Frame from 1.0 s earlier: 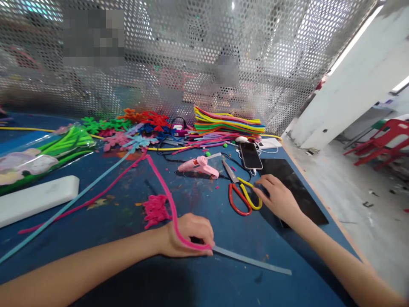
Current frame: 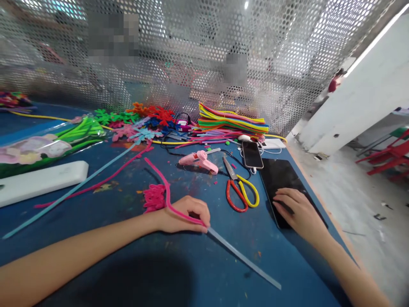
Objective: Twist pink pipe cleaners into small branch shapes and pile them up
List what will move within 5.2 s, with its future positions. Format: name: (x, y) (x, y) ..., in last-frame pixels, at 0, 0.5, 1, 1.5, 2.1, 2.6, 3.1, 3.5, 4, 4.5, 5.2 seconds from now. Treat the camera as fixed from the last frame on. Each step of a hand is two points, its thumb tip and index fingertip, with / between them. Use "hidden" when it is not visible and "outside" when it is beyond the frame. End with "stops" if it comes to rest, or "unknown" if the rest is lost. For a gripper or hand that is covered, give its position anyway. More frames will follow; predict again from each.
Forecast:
pink pipe cleaner: (168, 193) (166, 196) (162, 196) (156, 200) (146, 202) (120, 264) (135, 229) (130, 239) (127, 249) (128, 247) (127, 245)
translucent glue stick: (243, 258) (244, 257) (228, 234) (245, 245) (213, 222) (263, 244) (225, 227) (238, 232) (211, 219) (236, 229) (241, 226)
left hand: (207, 233)/(207, 232) (209, 235)/(206, 233) (209, 226)/(202, 228) (211, 234)/(206, 231) (209, 226)/(203, 216) (209, 235)/(203, 226) (209, 231)/(200, 224) (210, 231)/(201, 224) (209, 226)/(203, 218) (210, 226)/(204, 218) (211, 224)/(205, 219)
right hand: (277, 204)/(273, 200) (241, 238)/(236, 232) (247, 245)/(244, 243) (278, 199)/(288, 182) (218, 228)/(212, 209) (212, 236)/(205, 223) (233, 214)/(242, 189) (256, 184)/(263, 167) (212, 225)/(209, 217) outside (292, 188)/(284, 183)

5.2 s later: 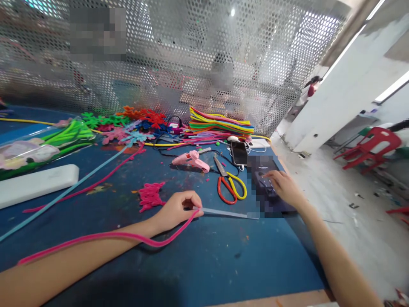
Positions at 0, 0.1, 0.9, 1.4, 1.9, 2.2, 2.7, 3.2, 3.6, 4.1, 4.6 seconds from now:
pink pipe cleaner: (128, 235) (129, 236) (126, 236) (125, 237) (125, 238) (125, 234) (126, 234) (130, 217) (126, 230) (119, 260) (140, 292)
translucent glue stick: (230, 214) (229, 214) (229, 216) (229, 217) (230, 217) (230, 217) (230, 217) (229, 217) (252, 218) hidden hidden
left hand: (204, 214)/(198, 210) (204, 214)/(198, 211) (204, 216)/(198, 213) (205, 217)/(198, 214) (204, 218)/(199, 215) (204, 219)/(198, 215) (205, 219)/(199, 215) (204, 216)/(197, 214) (202, 211)/(195, 212) (198, 219)/(195, 225) (198, 229)/(199, 227)
right hand: (274, 181)/(267, 178) (282, 186)/(275, 183) (281, 185)/(272, 181) (287, 188)/(278, 187) (284, 190)/(275, 186) (286, 191)/(276, 188) (283, 184)/(275, 174) (269, 184)/(264, 174) (208, 216)/(205, 212) (200, 215)/(200, 221) (197, 223)/(201, 230)

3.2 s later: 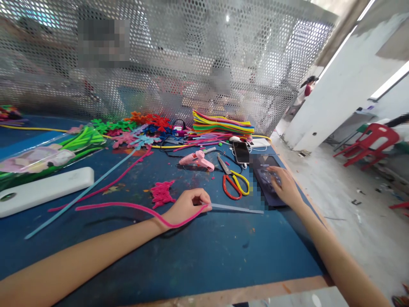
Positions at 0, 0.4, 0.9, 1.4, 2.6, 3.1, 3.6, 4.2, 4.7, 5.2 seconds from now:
pink pipe cleaner: (147, 210) (145, 222) (141, 248) (161, 274) (175, 252) (153, 216) (186, 172) (157, 185) (147, 201) (210, 165)
translucent glue stick: (236, 209) (257, 208) hidden hidden hidden hidden (235, 209) (237, 209) (237, 212) (238, 218)
left hand: (213, 208)/(206, 207) (211, 205)/(204, 206) (208, 212)/(205, 217) (208, 221)/(209, 219) (213, 206)/(212, 202) (211, 205)/(208, 205) (213, 200)/(211, 202) (214, 204)/(209, 202) (213, 207)/(206, 204) (213, 204)/(210, 199)
right hand: (272, 179)/(266, 170) (216, 209)/(213, 206) (209, 207)/(210, 214) (208, 214)/(211, 221) (212, 203)/(209, 208) (212, 202)/(210, 211) (254, 205)/(256, 186) (282, 212)/(296, 196) (293, 205)/(305, 194) (275, 171)/(272, 162)

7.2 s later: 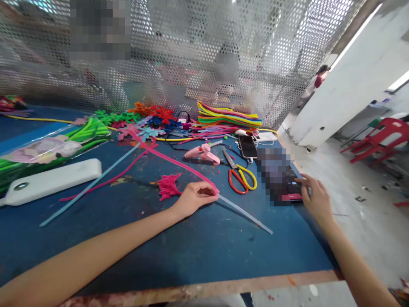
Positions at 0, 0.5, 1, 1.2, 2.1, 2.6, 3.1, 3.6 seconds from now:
pink pipe cleaner: (174, 161) (183, 152) (171, 156) (174, 156) (179, 160) (181, 161) (152, 221) (165, 229)
translucent glue stick: (244, 213) (257, 209) (245, 194) (245, 192) (248, 191) (247, 191) (250, 189) (249, 187)
left hand: (219, 199)/(217, 195) (213, 195)/(211, 192) (207, 189)/(208, 188) (207, 188)/(207, 187) (209, 188)/(207, 186) (205, 184)/(206, 183) (206, 187)/(208, 188) (209, 189)/(209, 186)
right hand: (302, 186)/(300, 175) (217, 197)/(216, 200) (208, 195)/(208, 198) (209, 194)/(209, 197) (210, 193)/(207, 193) (210, 192)/(207, 192) (213, 188)/(207, 185) (212, 188)/(209, 187)

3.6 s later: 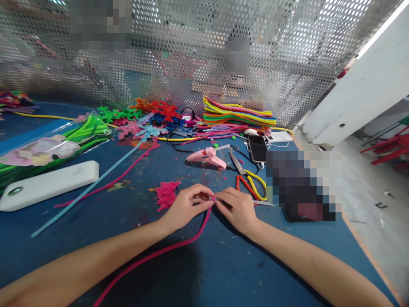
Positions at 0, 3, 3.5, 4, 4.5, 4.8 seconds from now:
pink pipe cleaner: (160, 252) (164, 260) (161, 260) (165, 260) (185, 261) (209, 246)
translucent glue stick: (261, 203) (243, 202) (241, 201) (224, 199) (258, 203) (261, 209)

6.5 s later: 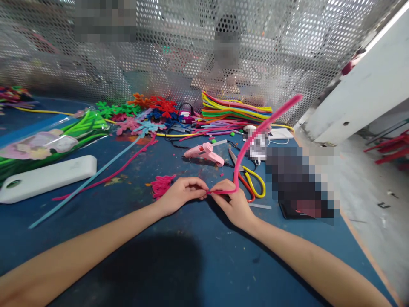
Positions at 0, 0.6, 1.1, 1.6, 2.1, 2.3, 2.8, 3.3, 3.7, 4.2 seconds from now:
pink pipe cleaner: (244, 150) (253, 214) (245, 211) (244, 214) (242, 215) (244, 215) (246, 218) (217, 240) (220, 248) (205, 255)
translucent glue stick: (257, 206) (256, 200) (254, 196) (255, 197) (255, 196) (255, 197) (256, 197) (256, 205) (259, 211) (260, 217)
right hand: (215, 194)/(210, 195) (215, 193)/(210, 192) (214, 193)/(208, 192) (214, 194)/(207, 193) (213, 196)/(207, 195) (214, 196)/(208, 194) (214, 197)/(207, 196) (210, 203)/(203, 203) (215, 198)/(214, 195) (216, 200)/(216, 196)

